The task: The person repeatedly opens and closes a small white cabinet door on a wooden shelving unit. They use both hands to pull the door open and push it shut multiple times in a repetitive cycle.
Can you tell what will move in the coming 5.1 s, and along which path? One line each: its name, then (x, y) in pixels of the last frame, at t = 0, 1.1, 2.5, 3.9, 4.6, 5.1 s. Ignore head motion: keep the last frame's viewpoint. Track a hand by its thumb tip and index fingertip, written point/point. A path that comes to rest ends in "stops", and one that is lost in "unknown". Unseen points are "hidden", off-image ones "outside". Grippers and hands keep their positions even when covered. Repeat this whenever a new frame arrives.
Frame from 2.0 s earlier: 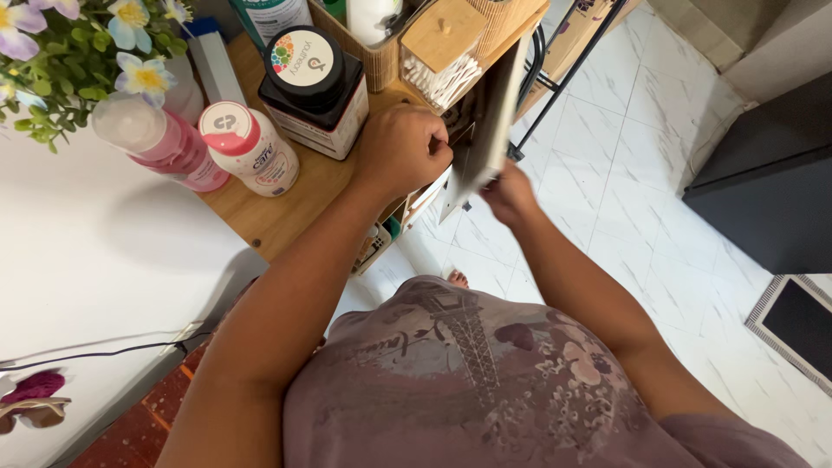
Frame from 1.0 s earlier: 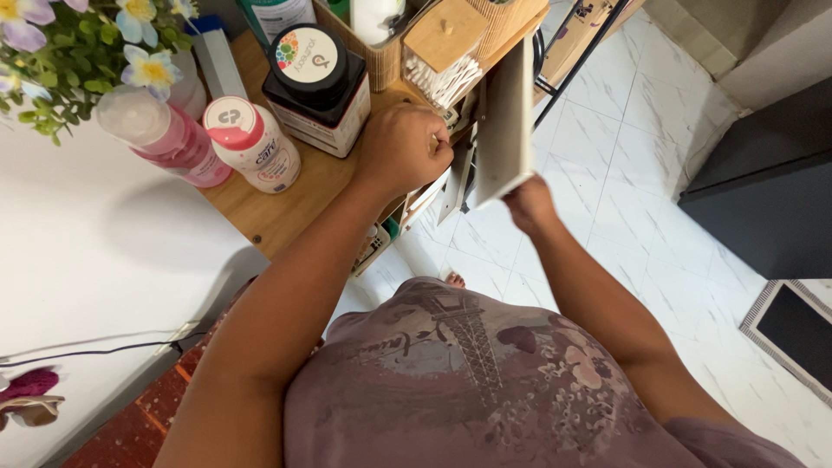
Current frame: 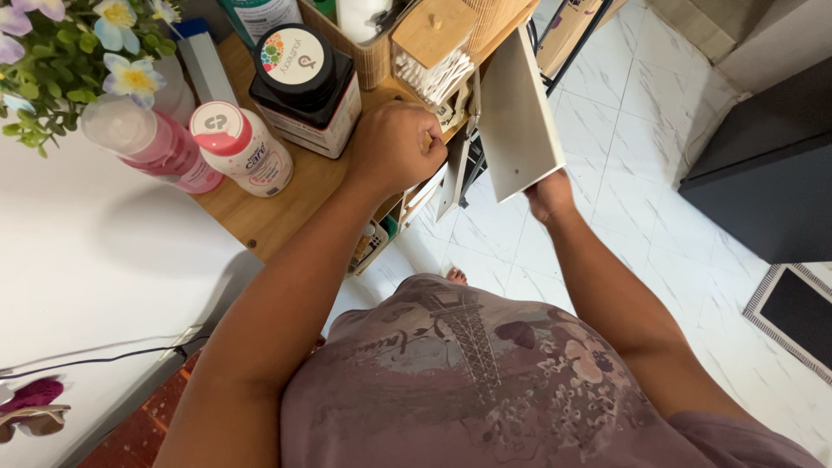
small white cabinet door: (516, 117) (514, 113) (482, 108) (476, 89) (507, 113) (477, 91)
right hand: (535, 152)/(527, 150) (534, 149)/(525, 148) (469, 158)/(466, 154) (446, 152)/(445, 146) (519, 154)/(510, 152) (447, 153)/(446, 146)

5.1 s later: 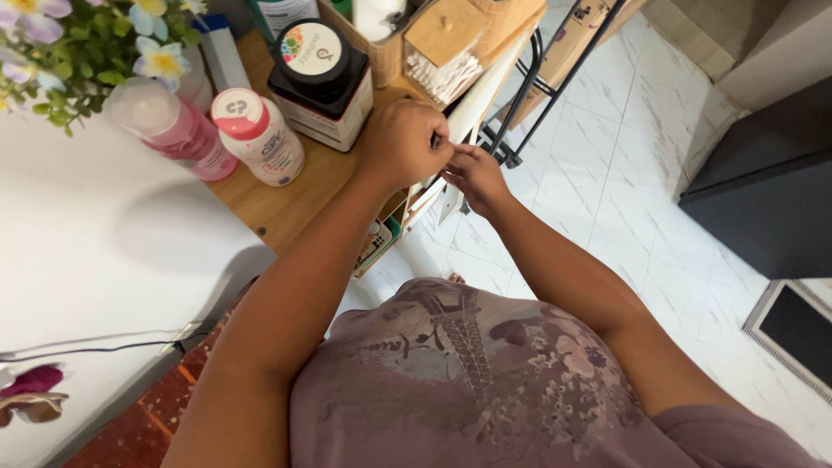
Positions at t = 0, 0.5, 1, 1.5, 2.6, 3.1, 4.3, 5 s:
small white cabinet door: (484, 96) (520, 120) (485, 93) (519, 119) (520, 115) (488, 95) (488, 90) (526, 115)
right hand: (451, 156)/(451, 149) (538, 158)/(527, 157) (452, 158)/(450, 148) (536, 162)/(529, 158) (533, 151)/(529, 149) (465, 162)/(460, 154) (461, 161)/(457, 152) (544, 151)/(536, 150)

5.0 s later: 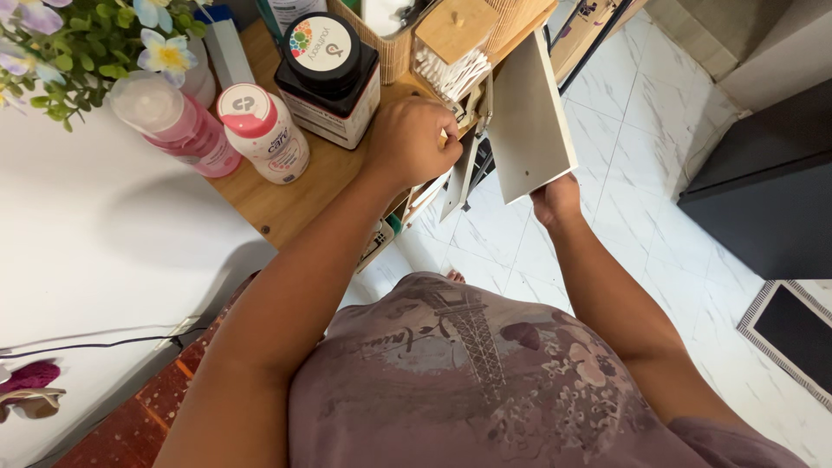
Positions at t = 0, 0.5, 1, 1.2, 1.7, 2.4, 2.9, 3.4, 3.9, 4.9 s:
small white cabinet door: (529, 120) (492, 94) (516, 124) (530, 122) (488, 93) (527, 118) (489, 94) (517, 120) (496, 108) (514, 124)
right hand: (546, 156)/(538, 155) (461, 164)/(456, 154) (530, 161)/(519, 158) (548, 156)/(538, 155) (458, 158)/(454, 150) (544, 155)/(535, 154) (460, 155)/(455, 151) (529, 159)/(524, 156) (474, 163)/(469, 159) (521, 163)/(515, 159)

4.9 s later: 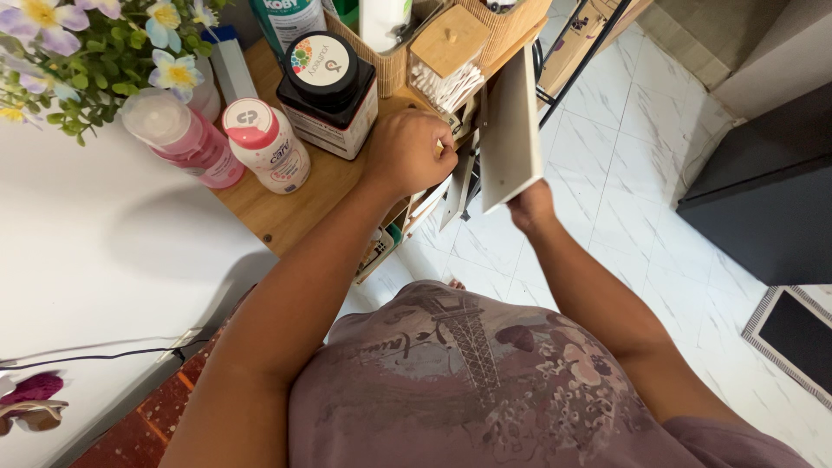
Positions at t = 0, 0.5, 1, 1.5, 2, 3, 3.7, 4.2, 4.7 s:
small white cabinet door: (511, 130) (488, 105) (524, 127) (485, 103) (511, 130) (490, 119) (493, 127) (489, 122) (516, 129)
right hand: (519, 168)/(513, 164) (462, 166)/(455, 161) (536, 160)/(531, 159) (458, 162)/(452, 159) (522, 169)/(513, 167) (474, 165)/(474, 164) (496, 163)/(487, 162) (480, 165)/(475, 163) (531, 166)/(526, 165)

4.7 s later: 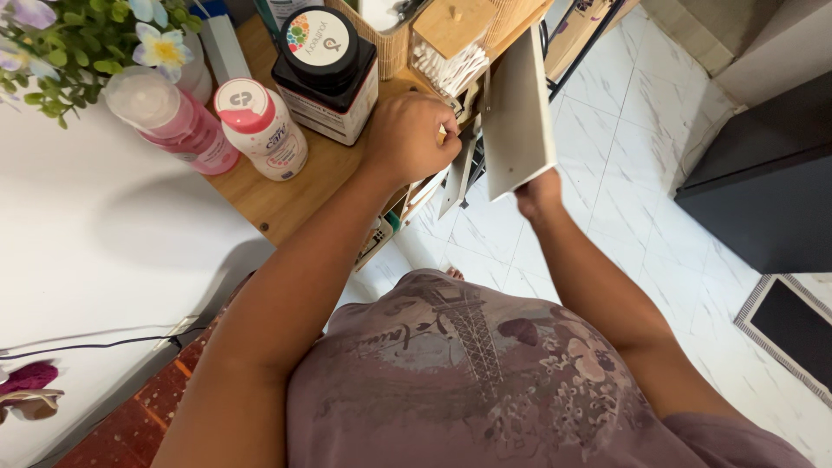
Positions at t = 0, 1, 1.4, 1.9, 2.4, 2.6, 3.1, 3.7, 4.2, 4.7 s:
small white cabinet door: (516, 114) (523, 112) (489, 91) (499, 114) (503, 111) (486, 91) (500, 116) (494, 111) (496, 105) (523, 111)
right hand: (530, 153)/(525, 151) (539, 148)/(533, 147) (466, 158)/(462, 151) (507, 157)/(498, 156) (512, 156)/(503, 153) (463, 152)/(459, 150) (508, 156)/(500, 154) (488, 157)/(479, 156) (485, 160)/(477, 159) (539, 150)/(528, 150)

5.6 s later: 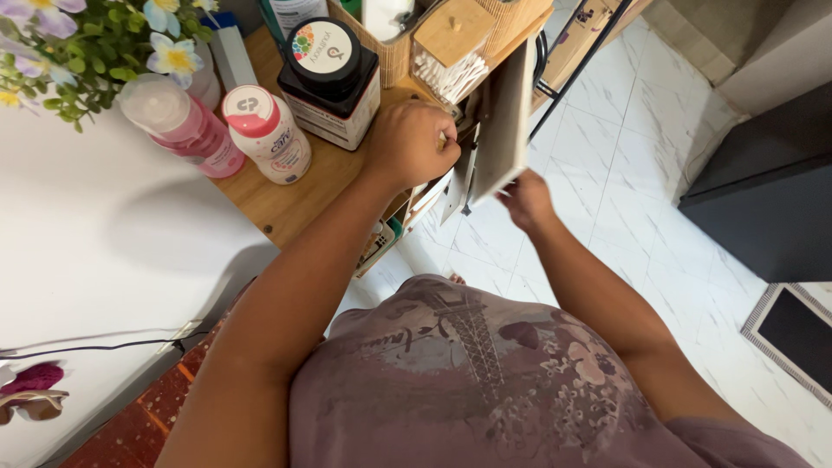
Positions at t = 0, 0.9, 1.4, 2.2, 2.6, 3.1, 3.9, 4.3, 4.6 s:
small white cabinet door: (501, 122) (484, 94) (528, 121) (491, 94) (519, 123) (496, 122) (527, 122) (499, 123) (491, 96)
right hand: (513, 164)/(503, 164) (459, 155)/(451, 152) (548, 154)/(540, 155) (462, 153)/(455, 152) (529, 157)/(524, 155) (496, 158)/(488, 159) (543, 152)/(537, 154) (503, 159)/(495, 159) (461, 154)/(455, 154)

